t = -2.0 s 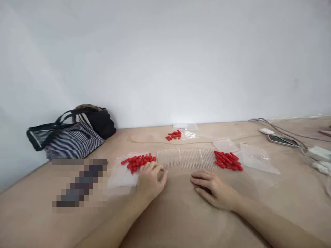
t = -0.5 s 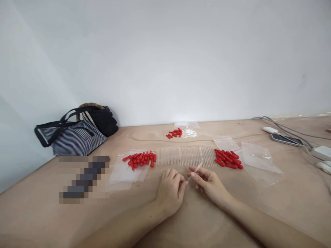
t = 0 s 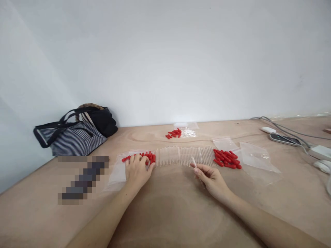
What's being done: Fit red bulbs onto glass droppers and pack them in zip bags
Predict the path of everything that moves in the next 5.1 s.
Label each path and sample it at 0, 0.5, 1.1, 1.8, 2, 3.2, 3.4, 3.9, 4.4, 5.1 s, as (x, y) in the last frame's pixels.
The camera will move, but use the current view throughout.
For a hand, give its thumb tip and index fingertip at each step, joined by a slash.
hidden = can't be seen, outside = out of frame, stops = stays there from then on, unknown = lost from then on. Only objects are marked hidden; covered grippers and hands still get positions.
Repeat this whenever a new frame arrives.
glass dropper tube: (195, 165) (190, 171) (186, 169) (187, 170) (187, 170) (185, 179) (187, 172) stops
red rubber bulb: (151, 162) (151, 159) (177, 172) (177, 169) (177, 170) (178, 172) (173, 167) (176, 168) (176, 170) (176, 172)
left hand: (153, 163)/(148, 164) (155, 161)/(155, 162) (180, 173)/(181, 174) (179, 172)/(182, 172) (180, 172)/(183, 173) (182, 172)/(184, 175) (178, 167)/(180, 166) (182, 171)/(181, 168) (182, 172)/(182, 170) (183, 174)/(184, 170)
right hand: (194, 169)/(190, 168) (194, 174)/(188, 171) (190, 171)/(183, 168) (192, 172)/(186, 170) (192, 171)/(185, 169) (187, 182)/(184, 184) (192, 173)/(187, 174) stops

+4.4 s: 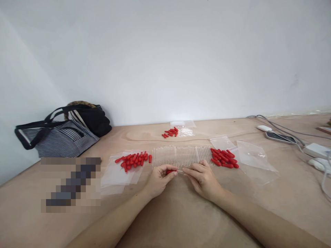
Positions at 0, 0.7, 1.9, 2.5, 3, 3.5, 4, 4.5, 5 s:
glass dropper tube: (183, 172) (182, 173) (183, 169) (148, 170) (148, 168) stops
red rubber bulb: (171, 172) (172, 174) (171, 164) (146, 153) (148, 153) (152, 154) stops
red rubber bulb: (150, 158) (150, 158) (150, 158) (150, 158) (150, 158) (147, 155) (183, 175) (193, 171) (192, 173)
left hand: (178, 173)/(178, 171) (179, 176)/(180, 171) (180, 173)/(175, 165) (149, 159)/(147, 152) (150, 157)/(150, 154) (150, 157)/(150, 155) (184, 178)/(185, 175) (156, 161)/(153, 162) (154, 159)/(151, 166)
right hand: (189, 174)/(181, 172) (186, 173)/(182, 174) (186, 171)/(178, 168) (185, 179)/(179, 172) (185, 180)/(179, 175) (185, 181)/(178, 176) (184, 179)/(179, 170) (189, 173)/(184, 168) (189, 176)/(183, 171)

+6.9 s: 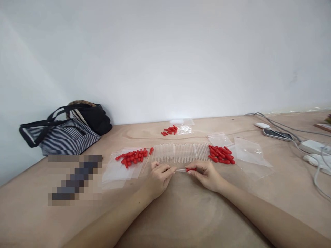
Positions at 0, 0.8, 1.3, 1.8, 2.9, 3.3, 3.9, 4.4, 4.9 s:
red rubber bulb: (191, 169) (190, 172) (186, 165) (151, 150) stops
glass dropper tube: (179, 170) (179, 172) (176, 167) (148, 161) stops
glass dropper tube: hidden hidden (154, 156) (154, 156) (154, 147) (180, 172) (183, 174) (184, 171) (185, 173)
red rubber bulb: hidden hidden hidden hidden hidden (212, 157) (208, 152) (195, 171) (194, 172)
left hand: (172, 172)/(177, 171) (173, 173)/(178, 174) (172, 167)/(173, 169) (145, 156)/(146, 159) (148, 151)/(146, 153) (172, 172)/(170, 175) (179, 175)/(179, 177) (178, 171)/(182, 173) (178, 172)/(183, 174)
right hand: (189, 172)/(185, 172) (187, 174)/(183, 174) (185, 175)/(182, 162) (189, 172)/(184, 163) (206, 157)/(205, 154) (212, 158)/(212, 158) (209, 154)/(209, 156) (196, 171)/(190, 173) (194, 173)/(190, 176)

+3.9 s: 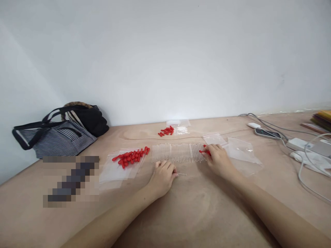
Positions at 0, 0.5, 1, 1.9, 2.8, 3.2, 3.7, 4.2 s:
glass dropper tube: (178, 174) (179, 170) (180, 172) (181, 173) (182, 173) (181, 175) (181, 174) (171, 165)
red rubber bulb: (203, 152) (189, 169) (189, 170) (190, 171) (190, 171) (188, 175) (189, 173) (179, 160)
left hand: (175, 174)/(175, 176) (174, 171)/(178, 172) (174, 172)/(179, 173) (177, 174)/(180, 175) (177, 174)/(181, 176) (178, 175)/(182, 177) (177, 175)/(180, 178) (169, 166)/(172, 168)
right hand: (204, 154)/(204, 155) (191, 170)/(186, 172) (190, 172)/(185, 175) (187, 175)/(185, 175) (188, 178)/(185, 170) (185, 177)/(184, 178) (188, 177)/(187, 176) (188, 171)/(186, 162)

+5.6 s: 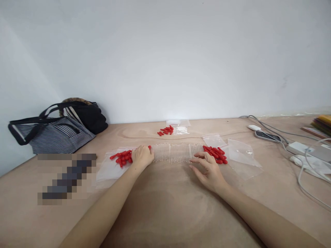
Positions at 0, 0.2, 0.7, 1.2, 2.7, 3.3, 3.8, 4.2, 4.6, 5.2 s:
glass dropper tube: (155, 154) (154, 154) (161, 152) (178, 173) stops
red rubber bulb: hidden hidden (220, 151) (221, 152) (189, 172) stops
left hand: (153, 151)/(149, 155) (152, 150)/(148, 153) (157, 156)/(158, 157) (172, 172)/(174, 175) (168, 172)/(176, 172) (168, 173)/(177, 174) (172, 174)/(178, 175) stops
right hand: (194, 167)/(191, 162) (195, 165)/(192, 160) (212, 149)/(214, 149) (216, 150)/(217, 151) (188, 174)/(187, 175) (188, 174)/(187, 176) (185, 175)/(185, 175) (184, 176)/(183, 169) (184, 176)/(185, 176) (185, 175)/(185, 175)

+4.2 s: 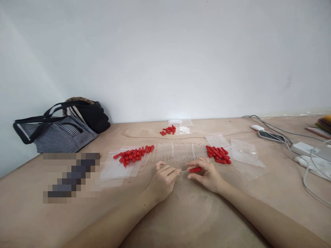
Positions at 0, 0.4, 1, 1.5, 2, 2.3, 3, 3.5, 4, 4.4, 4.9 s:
glass dropper tube: (185, 172) (184, 173) (185, 172) (184, 172) (149, 157) (150, 158) hidden hidden (151, 160) stops
red rubber bulb: (195, 169) (195, 172) (195, 170) (196, 171) (152, 148) (153, 148) stops
glass dropper tube: hidden hidden hidden hidden (157, 153) (157, 153) (157, 153) (159, 150) (183, 172) (182, 170) (182, 169)
red rubber bulb: hidden hidden hidden hidden hidden hidden hidden hidden (220, 152) (221, 152) (194, 170)
left hand: (176, 173)/(181, 174) (177, 175)/(182, 176) (178, 174)/(183, 175) (179, 174)/(183, 175) (146, 156)/(148, 156) (150, 157)/(151, 156) (158, 151)/(153, 153) (157, 152)/(154, 158) (176, 170)/(178, 174) (171, 170)/(181, 169) (173, 170)/(178, 171)
right hand: (188, 176)/(187, 169) (188, 175)/(189, 175) (189, 174)/(190, 174) (188, 176)/(187, 169) (195, 166)/(191, 158) (195, 167)/(191, 159) (210, 152)/(208, 152) (220, 146)/(220, 146) (214, 153)/(216, 152) (215, 150)/(216, 151) (193, 171)/(188, 173)

